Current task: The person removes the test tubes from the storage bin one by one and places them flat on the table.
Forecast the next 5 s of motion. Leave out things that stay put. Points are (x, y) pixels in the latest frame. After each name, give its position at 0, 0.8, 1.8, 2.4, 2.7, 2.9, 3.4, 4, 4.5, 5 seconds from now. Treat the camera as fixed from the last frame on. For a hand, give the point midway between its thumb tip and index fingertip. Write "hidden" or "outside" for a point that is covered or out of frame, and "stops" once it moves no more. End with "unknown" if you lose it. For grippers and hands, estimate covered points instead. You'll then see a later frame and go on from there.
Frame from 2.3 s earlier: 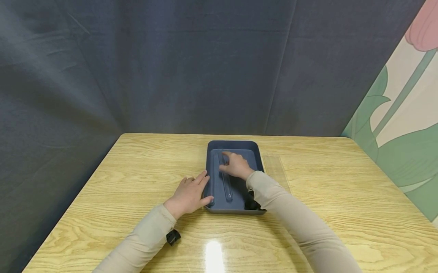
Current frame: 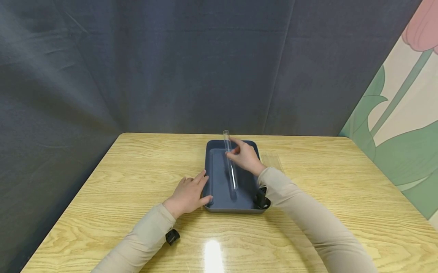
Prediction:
clear glass test tube: (231, 160) (236, 159) (241, 158) (246, 157) (248, 157) (249, 158) (251, 158) (256, 159) (260, 159) (263, 160)
right hand: (232, 145) (237, 144) (243, 143) (248, 141) (250, 141) (251, 142) (254, 142) (260, 142) (264, 142) (267, 143)

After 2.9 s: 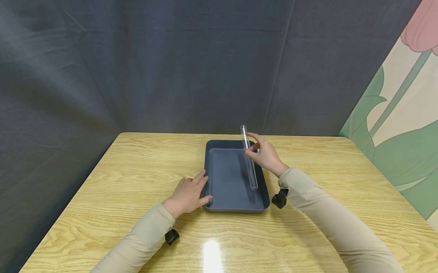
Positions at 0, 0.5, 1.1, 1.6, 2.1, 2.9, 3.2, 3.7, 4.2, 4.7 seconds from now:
clear glass test tube: (248, 158) (251, 158) (256, 159) (259, 159) (263, 160) (267, 162) (269, 162) (273, 164) (277, 165) (283, 167)
right hand: (251, 142) (253, 142) (259, 142) (263, 142) (267, 143) (271, 144) (273, 146) (277, 147) (281, 149) (286, 152)

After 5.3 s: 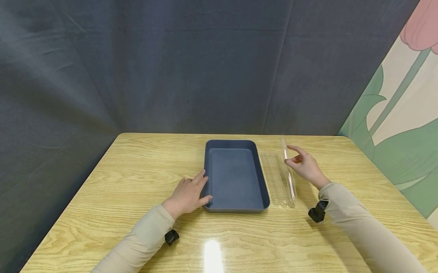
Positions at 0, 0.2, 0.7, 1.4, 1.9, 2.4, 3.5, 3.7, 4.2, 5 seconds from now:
clear glass test tube: (288, 168) (290, 170) (292, 173) (290, 176) stops
right hand: (292, 153) (293, 154) (294, 157) (292, 160) (291, 164) (290, 164) (291, 165) (291, 164) (286, 156) (265, 149)

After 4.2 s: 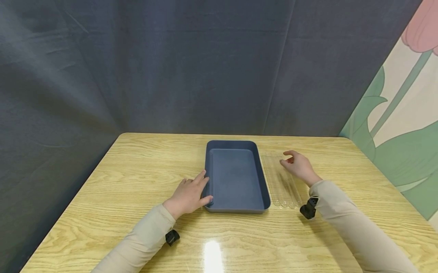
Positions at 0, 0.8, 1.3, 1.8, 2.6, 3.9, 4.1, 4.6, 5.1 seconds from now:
right hand: (287, 157) (266, 150) (251, 148) (240, 147) (226, 150) (214, 162) stops

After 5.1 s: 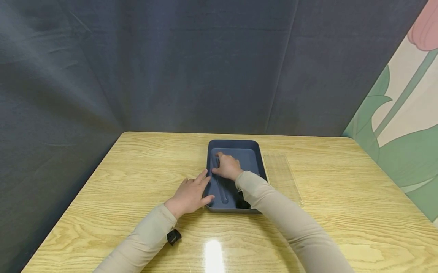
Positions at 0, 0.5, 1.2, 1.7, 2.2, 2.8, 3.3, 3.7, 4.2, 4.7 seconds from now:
clear glass test tube: (220, 178) (221, 177) (222, 173) (221, 171) (223, 170) (225, 167) (227, 164) (229, 164) (233, 165) (237, 165)
right hand: (219, 162) (221, 158) (223, 154) (223, 151) (224, 149) (226, 147) (228, 145) (230, 144) (233, 144) (237, 144)

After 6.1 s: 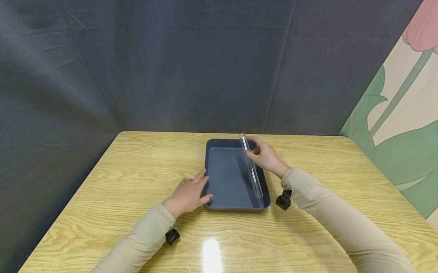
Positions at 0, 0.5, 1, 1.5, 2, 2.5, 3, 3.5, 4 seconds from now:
clear glass test tube: (251, 166) (256, 166) (264, 168) (268, 169) (272, 170) (277, 171) (282, 172) (284, 173) (290, 174)
right hand: (252, 145) (257, 145) (264, 146) (269, 147) (273, 149) (278, 150) (282, 151) (284, 152) (290, 152)

